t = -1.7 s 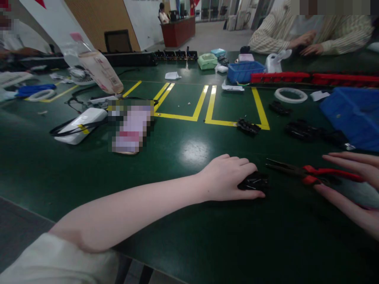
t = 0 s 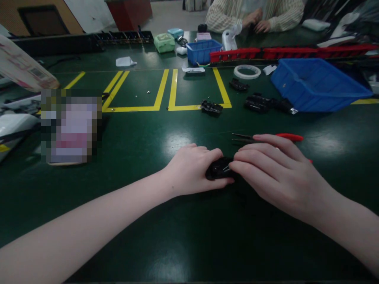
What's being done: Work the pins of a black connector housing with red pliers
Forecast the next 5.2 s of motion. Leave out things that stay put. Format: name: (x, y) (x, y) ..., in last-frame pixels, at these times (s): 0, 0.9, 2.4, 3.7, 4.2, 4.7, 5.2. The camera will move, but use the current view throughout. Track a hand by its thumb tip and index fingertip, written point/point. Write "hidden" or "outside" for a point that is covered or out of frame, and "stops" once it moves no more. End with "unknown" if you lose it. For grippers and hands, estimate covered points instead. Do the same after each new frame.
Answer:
red-handled needle-nose pliers: (269, 141) (269, 141) (269, 141) (266, 142) (271, 162) (263, 159) (264, 159)
black connector housing: (220, 169) (216, 170) (216, 170) (219, 162) (215, 159) stops
left hand: (232, 182)/(218, 167) (229, 180)/(216, 170) (229, 179)/(217, 170) (236, 174)/(210, 167) (231, 171)/(208, 164) stops
right hand: (242, 171)/(229, 173) (227, 171)/(225, 173) (227, 170)/(223, 172) (270, 157)/(277, 136) (279, 180)/(279, 151) (273, 176)/(274, 148) (275, 176)/(273, 150)

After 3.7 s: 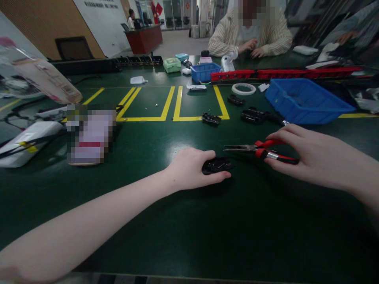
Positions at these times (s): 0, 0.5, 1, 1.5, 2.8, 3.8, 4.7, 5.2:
red-handled needle-nose pliers: (259, 149) (260, 165) (254, 163) (255, 163) (250, 164) (244, 170) stops
black connector housing: (217, 166) (213, 163) (214, 164) (214, 164) (213, 168) (211, 178) stops
left hand: (231, 177)/(209, 171) (227, 173)/(207, 168) (228, 176)/(207, 168) (227, 175)/(207, 169) (227, 186)/(211, 169) (222, 196)/(207, 177) stops
right hand: (263, 163)/(268, 144) (267, 180)/(267, 155) (262, 177)/(263, 153) (264, 177)/(262, 155) (253, 173)/(250, 154) (248, 176)/(244, 157) (250, 174)/(246, 155) (248, 177)/(244, 158)

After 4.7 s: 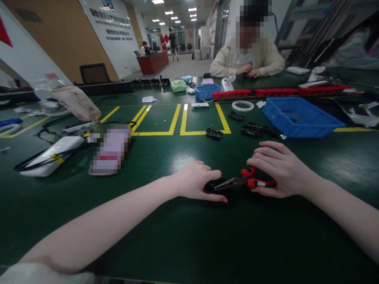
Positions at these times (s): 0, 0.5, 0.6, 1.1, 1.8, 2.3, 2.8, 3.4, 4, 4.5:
red-handled needle-nose pliers: (248, 179) (246, 181) (245, 180) (249, 178) (255, 167) (251, 152) (251, 161) (250, 165) (248, 161) (251, 166)
left hand: (227, 204)/(211, 186) (226, 204)/(211, 186) (227, 204)/(211, 186) (228, 203)/(210, 186) (228, 194)/(224, 175) (226, 199)/(228, 173) (220, 197)/(216, 179) (221, 194)/(210, 183) (222, 199)/(207, 180) (214, 200)/(206, 182)
right hand: (252, 185)/(247, 166) (250, 187)/(246, 169) (250, 187)/(245, 169) (251, 184)/(248, 166) (255, 172)/(256, 152) (253, 158)/(257, 146) (263, 164)/(258, 160) (262, 178)/(254, 148) (261, 173)/(261, 147) (263, 179)/(265, 158)

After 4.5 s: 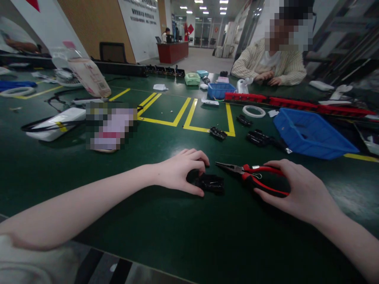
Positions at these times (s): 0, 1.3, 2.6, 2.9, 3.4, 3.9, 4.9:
red-handled needle-nose pliers: (248, 173) hidden (245, 194) (241, 193) stops
left hand: (203, 197)/(199, 179) (210, 192)/(219, 169) (210, 194)/(218, 171) (207, 194)/(220, 173) (205, 200)/(208, 176) (206, 198)/(200, 181) (205, 203)/(200, 183)

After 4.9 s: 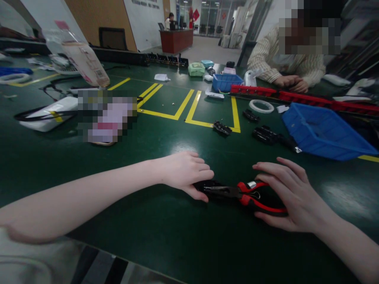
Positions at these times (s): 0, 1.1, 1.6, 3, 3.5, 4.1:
right hand: (256, 208)/(253, 181) (257, 204)/(254, 181) (259, 206)/(255, 180) (261, 208)/(257, 181) (263, 207)/(258, 179) (265, 207)/(261, 181)

